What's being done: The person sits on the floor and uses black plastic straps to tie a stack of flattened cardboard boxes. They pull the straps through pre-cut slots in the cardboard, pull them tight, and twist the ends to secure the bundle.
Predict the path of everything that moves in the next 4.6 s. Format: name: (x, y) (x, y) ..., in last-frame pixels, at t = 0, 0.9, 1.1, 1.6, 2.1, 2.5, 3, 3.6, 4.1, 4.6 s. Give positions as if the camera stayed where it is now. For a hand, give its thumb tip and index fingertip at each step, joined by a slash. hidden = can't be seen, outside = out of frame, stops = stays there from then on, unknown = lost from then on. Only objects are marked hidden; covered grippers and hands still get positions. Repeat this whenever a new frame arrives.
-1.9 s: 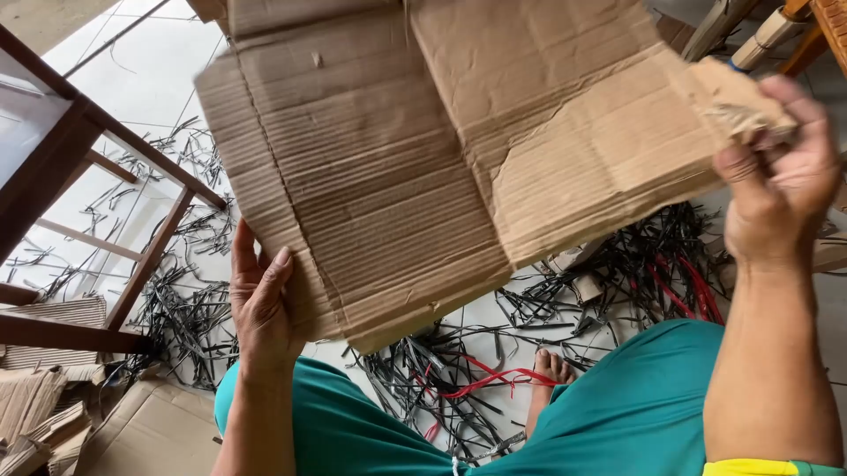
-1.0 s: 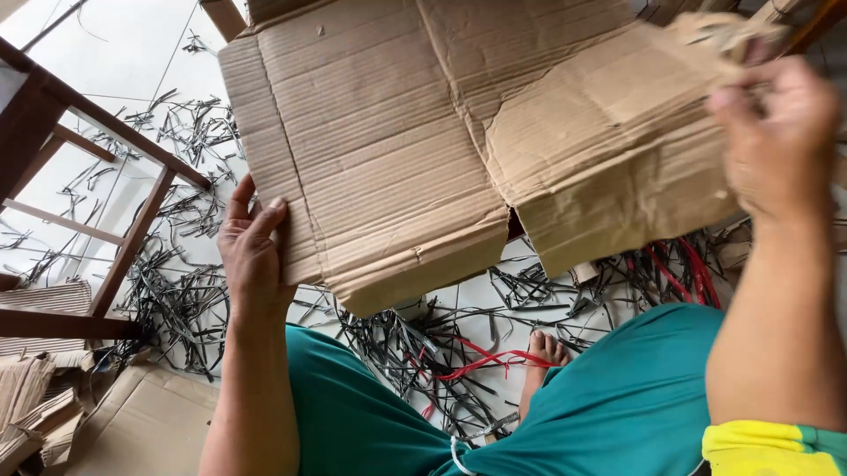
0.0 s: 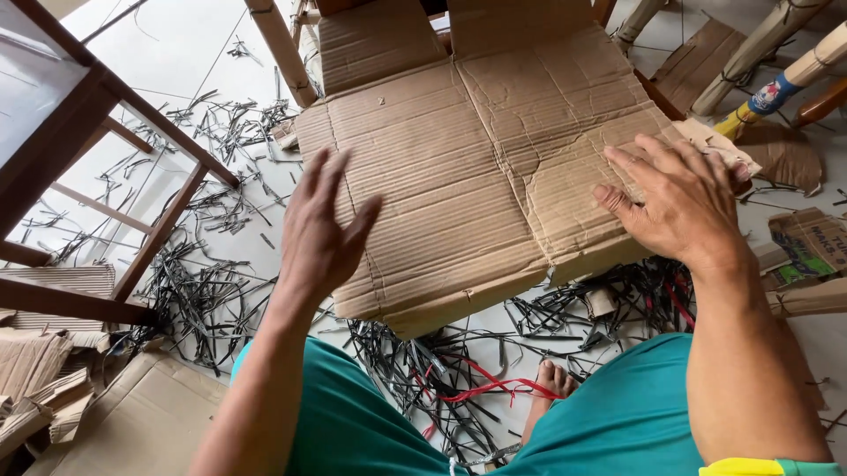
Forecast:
flattened cardboard box with torn corner: (496, 159) (502, 160) (503, 158) (518, 155) (499, 166) (489, 171) (487, 173) (506, 162) (522, 155) (518, 147)
left hand: (380, 195)/(347, 148) (449, 115)/(413, 77) (452, 117)/(416, 79) (472, 114)/(438, 77) (436, 132)/(408, 91) (427, 133)/(399, 95) (410, 142)/(391, 117) (368, 170)/(343, 156) (366, 161)/(354, 158) (342, 151)/(350, 163)
right hand: (600, 196)/(611, 148) (605, 171)/(613, 146) (570, 206)/(572, 160) (585, 191)/(593, 156) (548, 218)/(552, 174) (533, 220)/(541, 170) (528, 215)/(537, 172) (589, 175)/(596, 146) (599, 166)/(611, 126) (588, 153)/(604, 110)

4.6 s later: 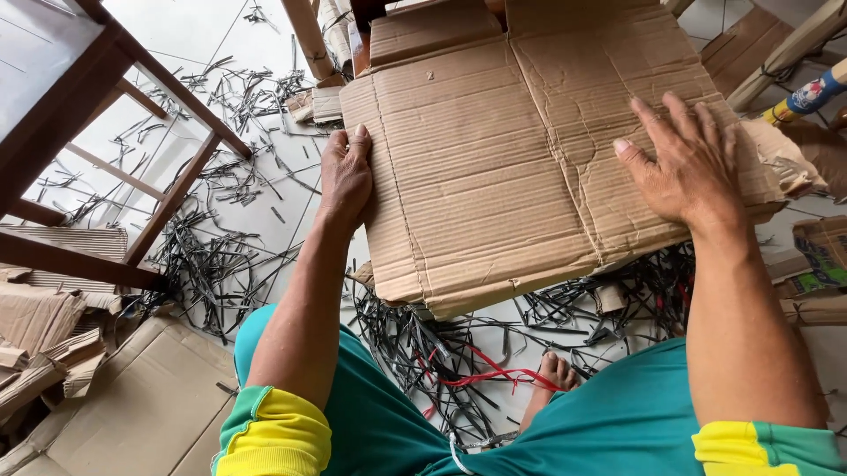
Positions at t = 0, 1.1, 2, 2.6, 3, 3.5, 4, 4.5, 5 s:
left hand: (361, 127)/(368, 139) (401, 156)/(405, 153) (396, 152)/(395, 149) (395, 151)/(398, 150) (396, 150)/(397, 151) (401, 140)/(390, 146) (400, 144)/(385, 151) (403, 150)/(390, 145) (362, 139)/(389, 155)
right hand: (620, 143)/(639, 98) (567, 183)/(577, 103) (536, 193)/(543, 133) (536, 192)/(544, 133) (537, 192)/(545, 133) (535, 190)/(546, 138) (580, 160)/(601, 114) (706, 127)/(742, 160) (716, 117)/(741, 186)

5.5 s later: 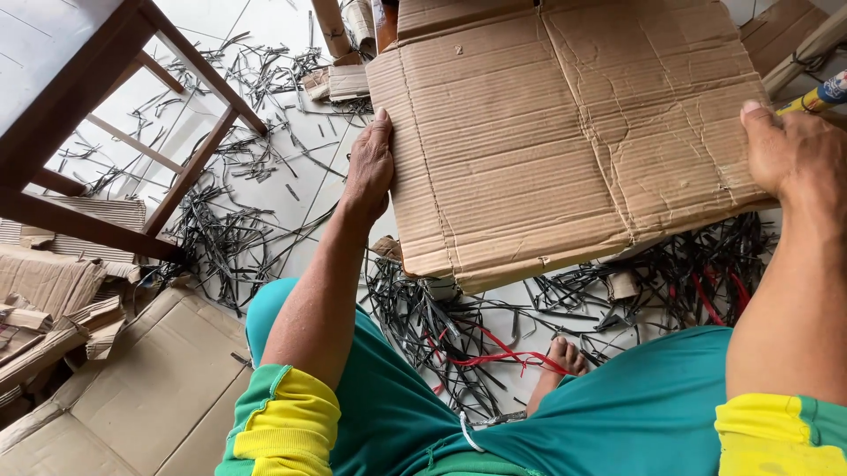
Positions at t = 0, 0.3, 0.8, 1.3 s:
left hand: (383, 109)/(408, 126) (391, 117)/(340, 75) (506, 177)/(471, 118) (494, 170)/(460, 115)
right hand: (751, 97)/(766, 146) (755, 96)/(770, 156) (729, 100)/(769, 72) (734, 103)/(765, 72)

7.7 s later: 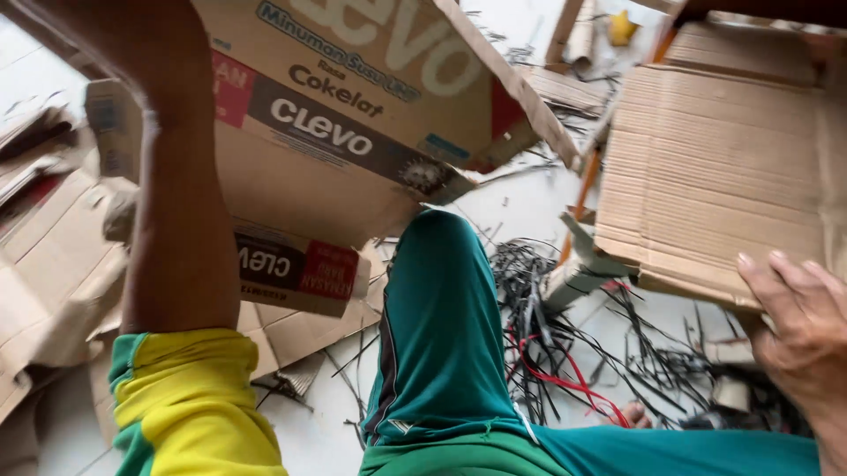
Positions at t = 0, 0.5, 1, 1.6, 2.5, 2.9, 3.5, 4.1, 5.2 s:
flattened cardboard box with torn corner: (781, 172) outside outside stops
flattened Clevo cardboard box: (324, 119) (610, 19) (760, 221) (805, 227) (820, 202) (811, 204) (814, 201) (807, 199) (734, 238)
left hand: outside/(78, 25) outside outside (710, 245)/(722, 181) (681, 175)/(654, 144) (656, 154)/(662, 175) (671, 147)/(671, 165) (675, 146)/(670, 165) (591, 153)/(603, 154)
right hand: (745, 311)/(747, 265) outside unknown

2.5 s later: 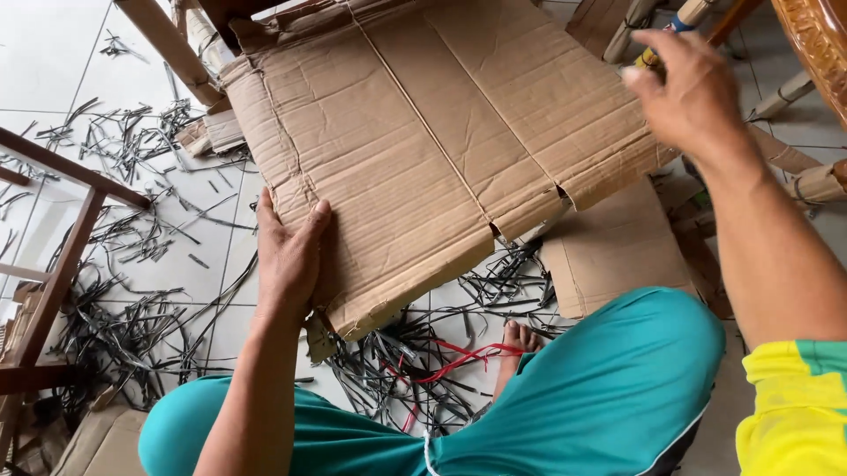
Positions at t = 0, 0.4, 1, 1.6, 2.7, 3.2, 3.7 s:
flattened Clevo cardboard box: (437, 139) (437, 139) (448, 121) (439, 128) (431, 183) (437, 217) (431, 194)
left hand: (323, 201)/(290, 178) (290, 195)/(327, 192) (288, 189)/(322, 182) (301, 173)/(323, 182) (260, 212)/(276, 199) (259, 220)/(264, 214) (265, 205)/(293, 198)
right hand: (632, 80)/(636, 41) (587, 81)/(602, 56) (620, 49)/(624, 65) (546, 35)/(584, 69) unknown

